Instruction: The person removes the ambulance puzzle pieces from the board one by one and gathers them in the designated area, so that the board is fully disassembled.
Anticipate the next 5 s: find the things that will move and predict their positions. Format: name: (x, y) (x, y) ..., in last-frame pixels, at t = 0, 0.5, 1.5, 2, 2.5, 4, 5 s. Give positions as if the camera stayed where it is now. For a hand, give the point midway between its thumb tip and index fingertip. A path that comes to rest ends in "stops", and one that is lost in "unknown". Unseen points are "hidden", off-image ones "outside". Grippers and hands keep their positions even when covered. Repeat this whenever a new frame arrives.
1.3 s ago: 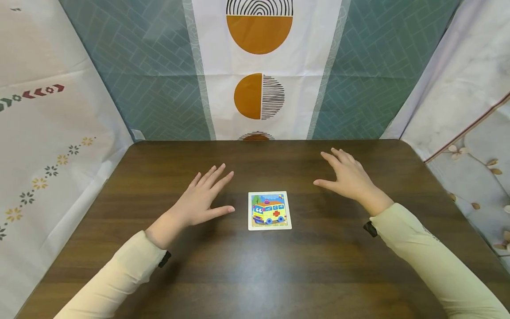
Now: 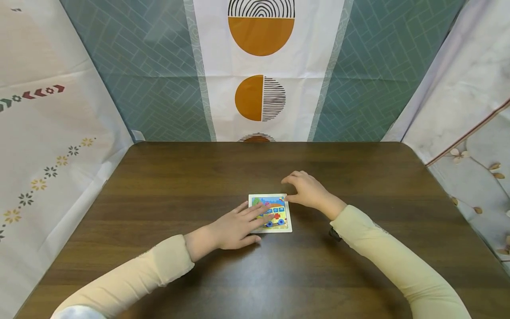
right hand: (281, 191) (277, 202) (277, 200) stops

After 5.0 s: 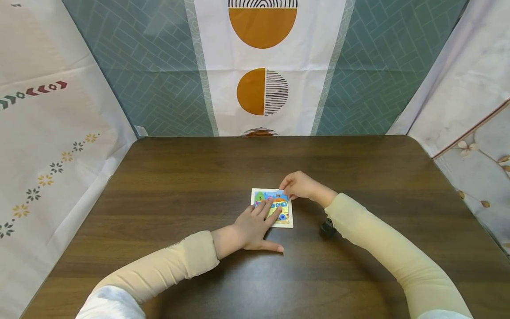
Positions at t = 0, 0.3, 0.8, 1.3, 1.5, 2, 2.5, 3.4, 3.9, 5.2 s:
blue and orange corner puzzle piece: (283, 195) (283, 195) (287, 195) (301, 187) (309, 185) (329, 179) (347, 179) (355, 185) stops
right hand: (280, 193) (280, 192) (284, 190) (299, 183) (306, 181) (326, 174) (346, 174) (353, 182) (354, 183) (328, 177)

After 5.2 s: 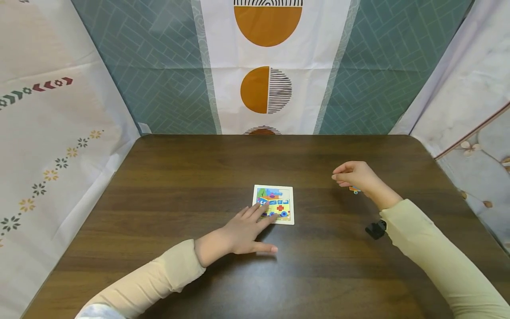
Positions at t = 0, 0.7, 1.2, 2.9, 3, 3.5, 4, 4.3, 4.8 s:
left hand: (275, 233) (274, 222) unknown
right hand: (331, 176) (298, 180) (283, 186) (275, 191) stops

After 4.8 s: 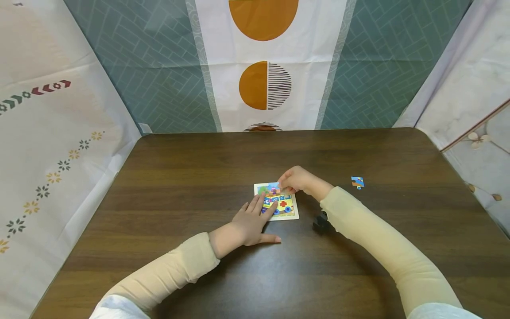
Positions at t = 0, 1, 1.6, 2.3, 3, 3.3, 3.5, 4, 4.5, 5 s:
blue puzzle piece with red siren: (274, 188) (301, 175) (325, 173) (335, 176) (338, 178) stops
right hand: (277, 186) (303, 174) (326, 171) (337, 174) (339, 176) (340, 175) (340, 174) (333, 170) (316, 172) (293, 181)

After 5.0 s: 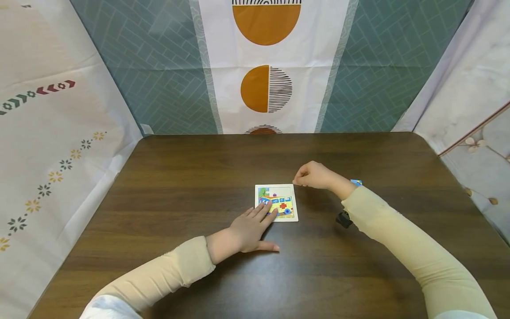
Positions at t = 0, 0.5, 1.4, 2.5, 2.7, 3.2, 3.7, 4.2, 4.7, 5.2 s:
corner puzzle piece with green tree: (263, 192) (263, 192) (263, 192) (263, 191) (263, 191) (274, 186) (293, 178) (312, 176) (318, 180) (316, 181)
right hand: (293, 183) (275, 183) (266, 186) (262, 187) (263, 187) (273, 182) (292, 174) (311, 172) (318, 175) (316, 176)

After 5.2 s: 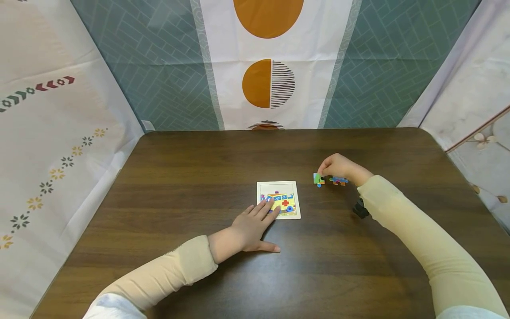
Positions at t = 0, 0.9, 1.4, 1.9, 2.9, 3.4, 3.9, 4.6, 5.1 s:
right hand: (318, 174) (318, 168) (312, 171) (303, 179) (285, 192) (282, 193) (280, 194) (282, 196) (285, 195)

